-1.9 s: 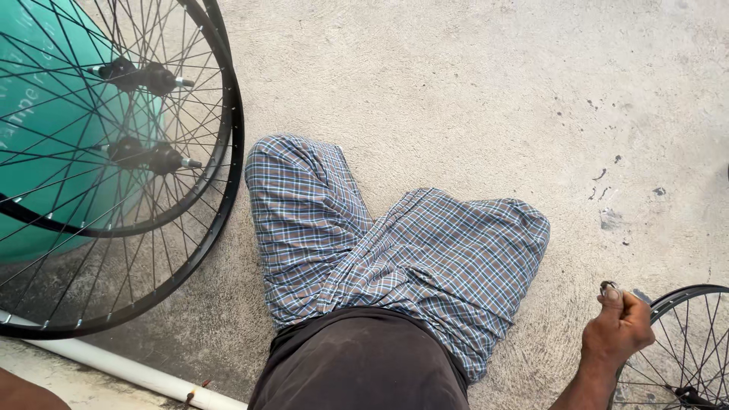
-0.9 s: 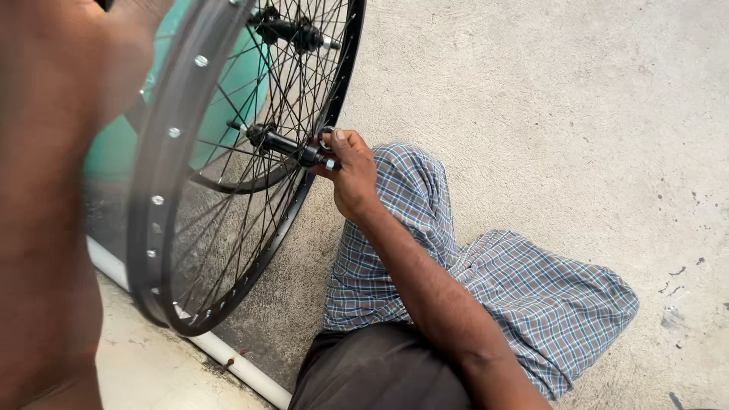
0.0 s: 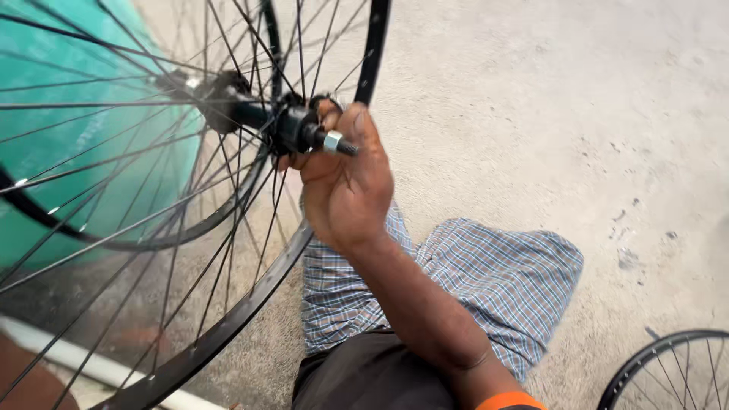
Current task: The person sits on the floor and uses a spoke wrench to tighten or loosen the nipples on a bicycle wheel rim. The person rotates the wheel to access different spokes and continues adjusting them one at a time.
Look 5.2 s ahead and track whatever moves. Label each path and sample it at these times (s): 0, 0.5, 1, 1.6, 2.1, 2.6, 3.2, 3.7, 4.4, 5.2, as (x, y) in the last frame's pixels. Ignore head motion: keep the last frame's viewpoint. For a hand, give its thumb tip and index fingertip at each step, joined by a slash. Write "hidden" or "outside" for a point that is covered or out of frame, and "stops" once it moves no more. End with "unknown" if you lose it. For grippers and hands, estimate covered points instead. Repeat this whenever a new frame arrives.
black spoked bicycle wheel: (256, 114) (539, 207) (555, 285) (546, 271) (539, 263) (542, 266) (566, 265) (561, 263) (555, 260) (562, 200)
round metal spoke wrench: (325, 108) (632, 231) (601, 269) (598, 259) (598, 309) (594, 308) (629, 284) (600, 301) (616, 284) (610, 166)
left hand: (36, 109)/(4, 77) (381, 189)/(380, 169) (456, 234)/(457, 211) (445, 215)/(439, 204) (438, 205)/(428, 188) (330, 151)/(328, 138) (475, 277)/(464, 266) (485, 196)/(478, 198) (460, 252)/(451, 250) (442, 141)/(452, 164)
right hand: (366, 121)/(341, 140) (654, 246)/(631, 262) (615, 263)/(600, 274) (606, 263)/(595, 264) (598, 308)/(597, 313) (599, 305)/(593, 316) (643, 285)/(629, 292) (616, 301)/(596, 305) (629, 280)/(611, 289) (620, 158)/(611, 169)

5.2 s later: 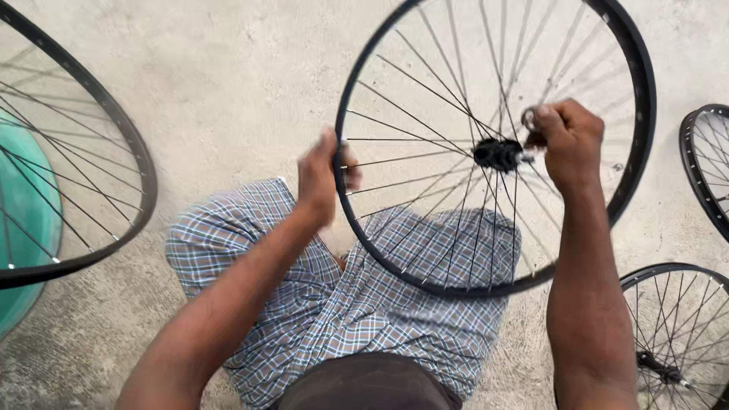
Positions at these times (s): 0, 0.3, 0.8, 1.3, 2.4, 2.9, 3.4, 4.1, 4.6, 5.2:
black spoked bicycle wheel: (497, 154) (446, 100) (429, 106) (436, 106) (435, 103) (435, 102) (435, 102) (436, 99) (486, 48) (533, 295)
round metal spoke wrench: (532, 118) (459, 64) (457, 74) (363, 124) (337, 141) (341, 152) (338, 163) (367, 138) (387, 111) (434, 297)
left hand: (325, 130)/(348, 152) (303, 93)/(319, 103) (317, 99)/(314, 87) (316, 86)/(323, 93) (320, 85)/(318, 80) (312, 82)/(324, 91) (316, 87)/(328, 98) (335, 96)/(328, 99) (333, 65)/(328, 64) (423, 213)/(413, 212)
right hand: (541, 107)/(534, 121) (459, 46)/(463, 64) (463, 59)/(460, 74) (357, 134)/(363, 126) (337, 153)/(337, 139) (342, 170)/(337, 144) (343, 162)/(347, 159) (367, 152)/(369, 143) (389, 130)/(398, 122) (430, 317)/(435, 298)

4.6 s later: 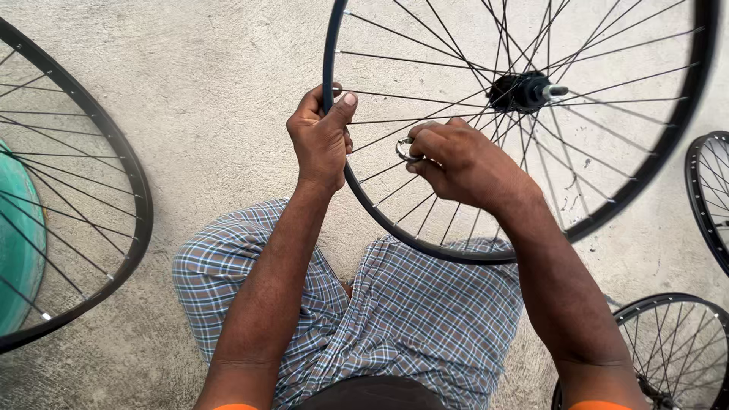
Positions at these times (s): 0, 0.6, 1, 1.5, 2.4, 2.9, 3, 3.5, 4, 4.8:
black spoked bicycle wheel: (518, 92) (554, 353) (537, 328) (543, 339) (540, 340) (540, 335) (541, 336) (542, 336) (546, 338) (539, 330)
round metal spoke wrench: (408, 149) (450, 349) (422, 355) (430, 360) (396, 373) (401, 375) (396, 368) (421, 385) (401, 357) (400, 352)
left hand: (352, 99)/(346, 94) (441, 257)/(429, 253) (393, 276)/(388, 275) (398, 296)/(393, 271) (399, 291)/(393, 268) (397, 292)/(390, 266) (399, 290)/(392, 265) (402, 289)/(394, 263) (416, 265)/(407, 236) (398, 277)/(389, 245)
right hand: (409, 169)/(419, 161) (446, 369)/(452, 350) (427, 366)/(429, 359) (437, 359)/(435, 356) (398, 385)/(396, 370) (401, 381)/(398, 367) (401, 382)/(403, 376) (419, 392)/(417, 380) (398, 370)/(414, 357) (392, 366)/(395, 340)

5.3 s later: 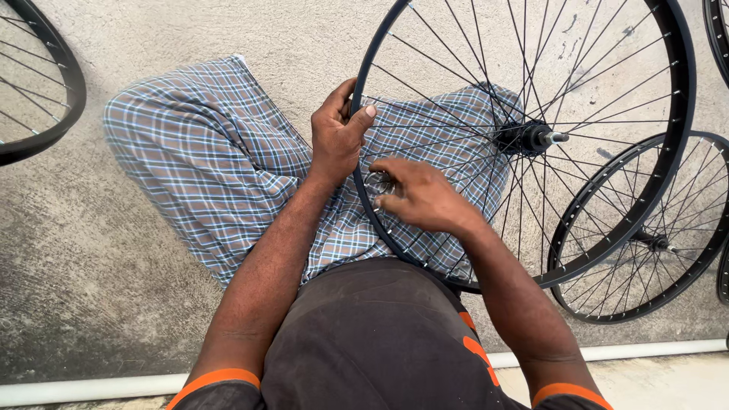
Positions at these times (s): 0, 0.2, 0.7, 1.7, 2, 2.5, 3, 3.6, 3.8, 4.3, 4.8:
round metal spoke wrench: (380, 186) (388, 154) (383, 189) (384, 189) (406, 175) (373, 175) (365, 180) (368, 182) (375, 178) stops
left hand: (374, 105)/(361, 79) (384, 83)/(364, 45) (386, 117)/(372, 74) (386, 119)/(370, 76) (385, 90)/(372, 49) (373, 109)/(361, 73) (369, 111)/(355, 77) (370, 113)/(356, 78) (374, 114)/(362, 79) stops
right hand: (380, 197)/(378, 179) (385, 161)/(391, 153) (385, 186)/(386, 178) (388, 204)/(384, 185) (395, 192)/(400, 185) (379, 172)/(373, 163) (374, 188)/(378, 176) (379, 187)/(374, 171) stops

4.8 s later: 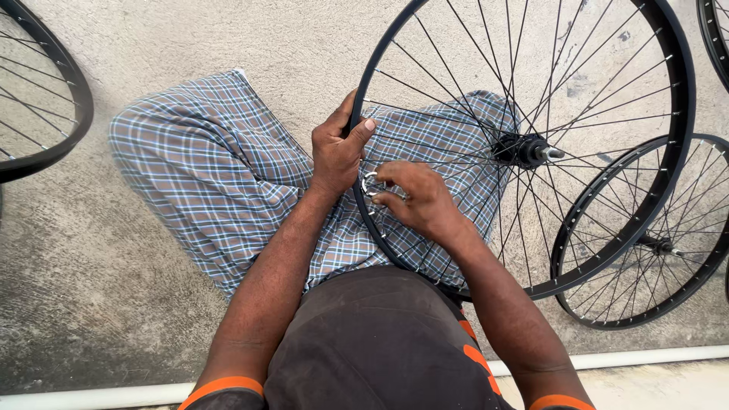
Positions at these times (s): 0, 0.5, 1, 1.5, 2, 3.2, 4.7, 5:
round metal spoke wrench: (372, 184) (371, 185) (402, 162) (375, 180) (380, 183) (376, 182) stops
left hand: (372, 123)/(361, 90) (371, 122)/(359, 89) (378, 90)/(371, 61) (374, 113)/(369, 82) (377, 114)/(372, 85) (379, 114)/(372, 84) (369, 118)/(359, 87) (367, 117)/(356, 87)
right hand: (378, 198)/(377, 179) (371, 202)/(375, 182) (402, 179)/(406, 168) (375, 191)/(380, 176) (378, 199)/(383, 180) (389, 187)/(385, 176) (375, 190)/(377, 175) (369, 197)/(376, 181)

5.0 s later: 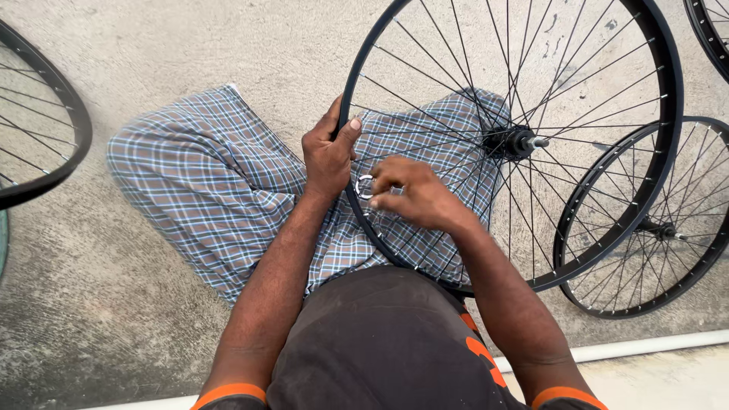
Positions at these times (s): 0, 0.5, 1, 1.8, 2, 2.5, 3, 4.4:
round metal spoke wrench: (366, 187) (370, 188) (362, 190) (373, 192) (386, 195) (376, 194) (388, 168) (371, 184)
left hand: (359, 122)/(346, 93) (360, 122)/(348, 93) (356, 122)/(344, 92) (366, 127)/(352, 93) (372, 127)/(359, 93) (371, 127)/(357, 92) (368, 99)/(358, 70) (363, 119)/(354, 90)
right hand: (366, 200)/(371, 184) (377, 192)/(373, 176) (370, 203)/(367, 183) (372, 201)/(371, 190) (387, 191)/(383, 181) (387, 194)/(379, 182) (383, 182)/(388, 175) (375, 187)/(372, 173)

